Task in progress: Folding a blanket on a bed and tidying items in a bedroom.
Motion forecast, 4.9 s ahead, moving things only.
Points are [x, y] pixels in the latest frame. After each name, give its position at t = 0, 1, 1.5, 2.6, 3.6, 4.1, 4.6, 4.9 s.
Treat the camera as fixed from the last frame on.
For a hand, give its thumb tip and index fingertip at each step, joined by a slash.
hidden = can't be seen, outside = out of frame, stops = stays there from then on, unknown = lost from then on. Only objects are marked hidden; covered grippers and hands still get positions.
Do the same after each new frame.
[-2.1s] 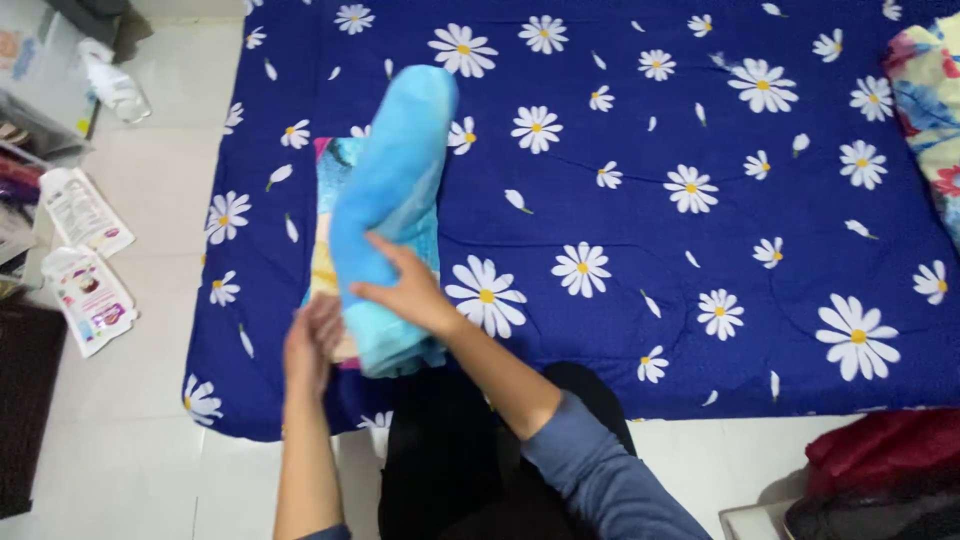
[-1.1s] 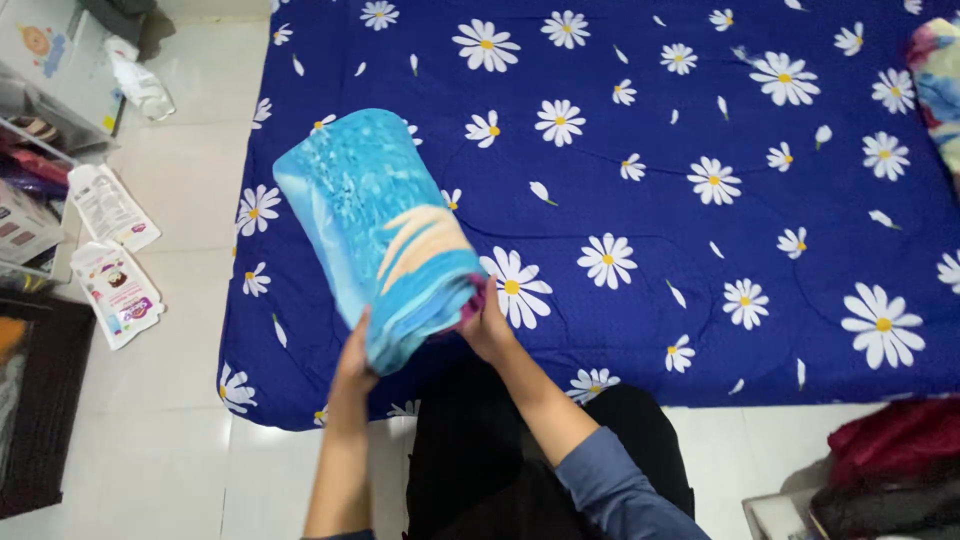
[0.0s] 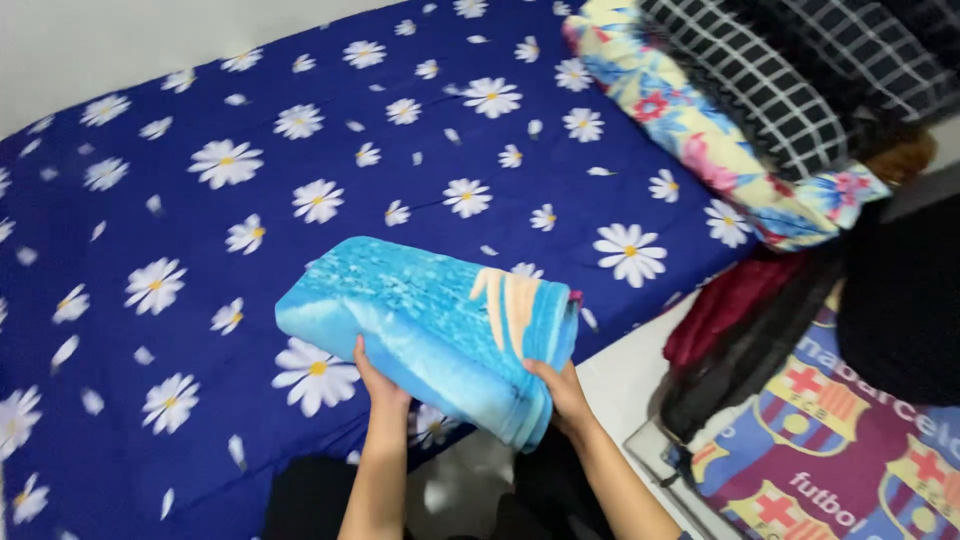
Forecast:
light blue patterned blanket: [432, 333] [609, 192] [624, 163] [624, 163] hidden hidden hidden hidden
left hand: [357, 340]/[383, 320] [527, 256]/[500, 248] [421, 358]/[405, 336] outside outside outside outside outside
right hand: [528, 363]/[524, 342] [639, 253]/[661, 252] [550, 290]/[556, 271] outside outside outside outside outside

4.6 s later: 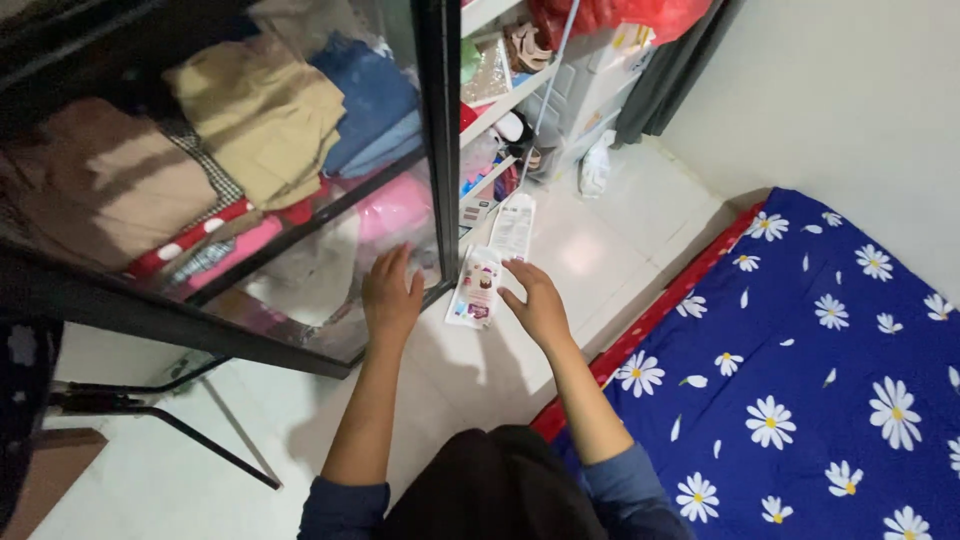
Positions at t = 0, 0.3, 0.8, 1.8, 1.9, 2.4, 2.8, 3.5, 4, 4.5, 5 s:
white refill pouch with cartoon print: [475, 288] [475, 288] [475, 288] [475, 288] [475, 288] [470, 237] [457, 259] [454, 291] [467, 253] [441, 227] [439, 221]
white refill pouch with printed text: [511, 228] [511, 228] [511, 228] [511, 228] [511, 228] [511, 228] [511, 228] [511, 228] [511, 228] [515, 187] [515, 190]
left hand: [420, 275]/[406, 246] [408, 288]/[407, 280] [404, 368]/[406, 353] [490, 279]/[486, 268] [490, 261]/[485, 251] [447, 227]/[442, 225] [430, 281]/[418, 286] [443, 324]/[443, 329] [460, 276]/[456, 284] [435, 227]/[435, 230] [447, 230]/[429, 219]
right hand: [499, 292]/[503, 262] [452, 214]/[469, 181] [446, 277]/[462, 249] [497, 232]/[504, 209] [499, 214]/[505, 189] [491, 174]/[488, 151] [482, 195]/[479, 180] [506, 272]/[495, 237] [520, 278]/[510, 234] [520, 266]/[512, 234] [519, 252]/[506, 232]

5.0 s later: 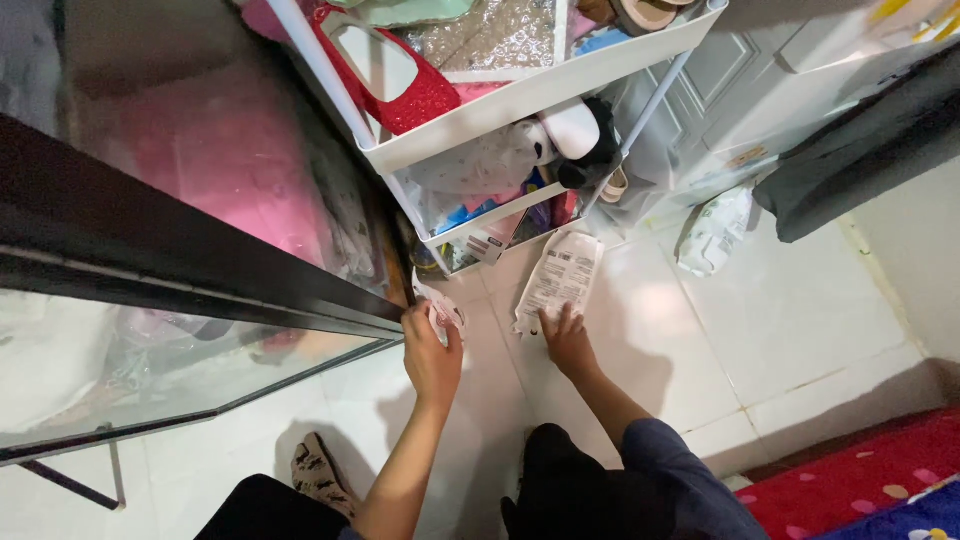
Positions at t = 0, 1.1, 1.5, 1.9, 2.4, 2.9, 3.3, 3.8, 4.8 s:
white refill pouch with cartoon print: [439, 307] [447, 311] [447, 311] [447, 311] [437, 314] [439, 314] [462, 350] stops
white refill pouch with printed text: [559, 280] [528, 360] [513, 362] [508, 351] [486, 333] [455, 305] [475, 314] stops
crumpled white refill pouch: [717, 229] [717, 229] [717, 229] [717, 229] [717, 229] [717, 229] [717, 229] [746, 217] [712, 245]
left hand: [447, 321]/[426, 301] [513, 358]/[506, 367] [504, 359]/[503, 365] [491, 343]/[491, 344] [468, 326]/[428, 317] [458, 347]/[442, 312] [501, 341]/[493, 301] [561, 332]/[556, 291] [572, 336]/[569, 301]
right hand: [555, 335]/[544, 306] [538, 311]/[518, 308] [494, 310]/[527, 321] [485, 304]/[515, 306] [481, 303]/[490, 305] [449, 277]/[446, 266] [518, 259]/[524, 256] [659, 280]/[661, 275] [614, 299]/[614, 288]

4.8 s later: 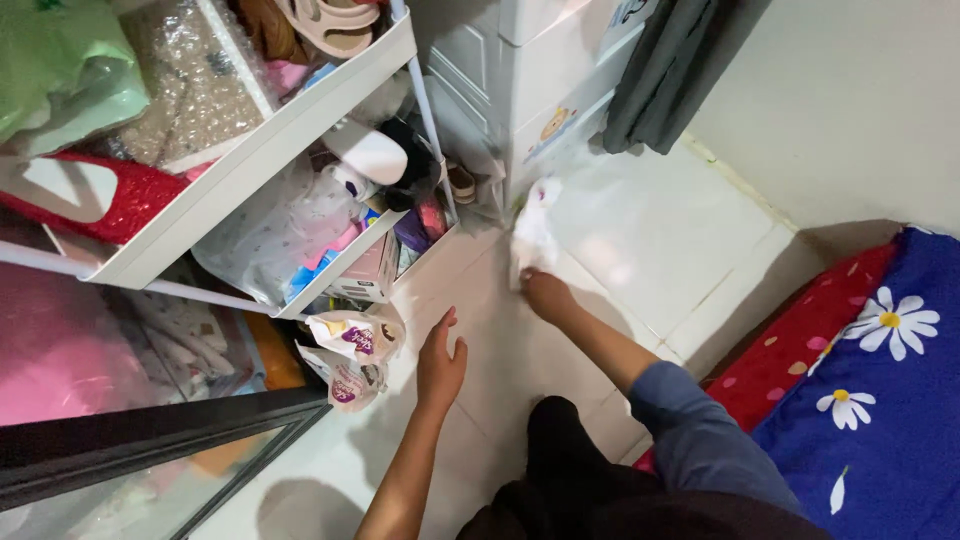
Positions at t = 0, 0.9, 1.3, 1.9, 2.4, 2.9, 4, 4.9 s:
crumpled white refill pouch: [534, 233] [483, 307] [470, 326] [374, 312] [392, 309] [404, 323] [387, 405] [387, 405]
left hand: [460, 340]/[451, 307] [477, 328]/[431, 311] [448, 338]/[451, 324] [333, 338]/[309, 291] [334, 349]/[323, 314] [356, 377]/[369, 358] outside outside
right hand: [523, 290]/[523, 278] [502, 342]/[507, 328] [488, 321]/[504, 280] [413, 299]/[429, 301] [421, 307]/[424, 302] [423, 349]/[451, 328] outside outside

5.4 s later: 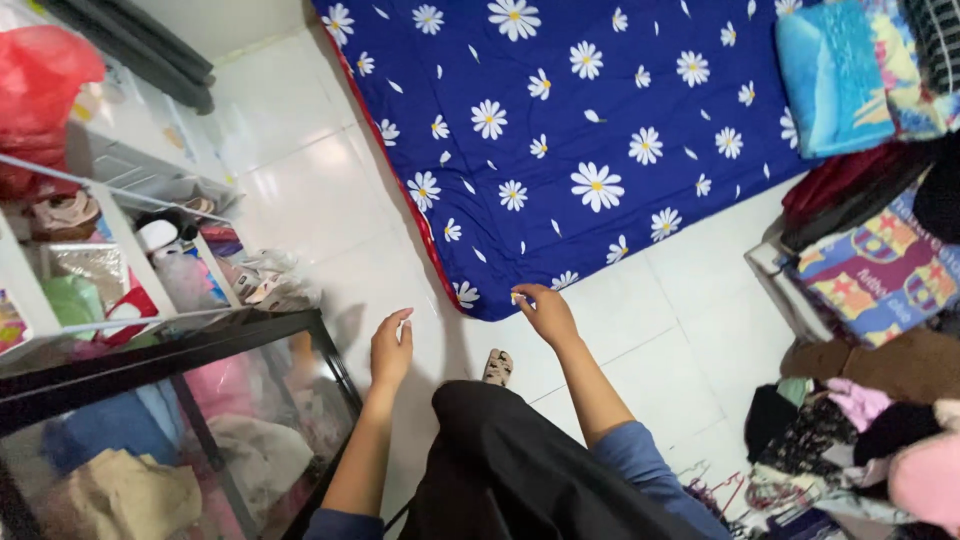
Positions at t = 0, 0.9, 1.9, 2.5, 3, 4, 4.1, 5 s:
left hand: [407, 322]/[408, 309] [450, 311]/[444, 310] [445, 340]/[433, 333] [378, 295]/[371, 283] [310, 181]/[306, 165] outside outside outside
right hand: [515, 299]/[515, 289] [551, 298]/[550, 289] [629, 346]/[628, 337] [686, 313]/[685, 298] [672, 251]/[673, 235] [626, 7]/[634, 2] outside [540, 91]/[548, 97]

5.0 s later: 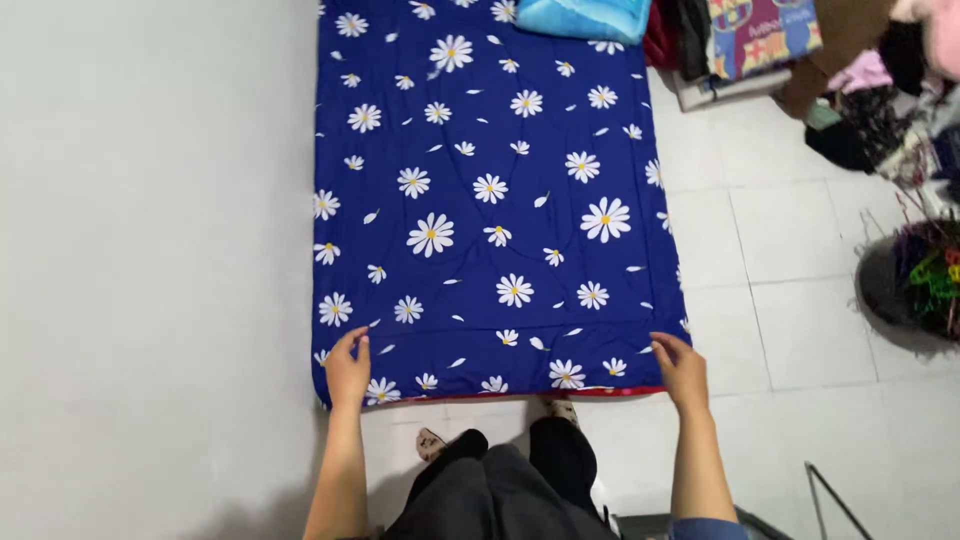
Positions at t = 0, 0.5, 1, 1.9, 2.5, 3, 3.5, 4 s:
navy daisy-print bed cover: [492, 187] [492, 187] [492, 187] [492, 187] [492, 187] [495, 247] stops
left hand: [365, 336]/[363, 328] [395, 320]/[393, 312] [445, 298]/[442, 285] [445, 300]/[439, 282] [489, 330]/[486, 312] [541, 385]/[546, 375] [541, 380]/[539, 377] [537, 386]/[541, 383]
right hand: [654, 342]/[654, 333] [562, 339]/[563, 330] [486, 287]/[489, 281] [536, 314]/[550, 298] [602, 357]/[620, 343] [682, 367]/[692, 375] [683, 362]/[698, 368] [686, 375]/[689, 370]

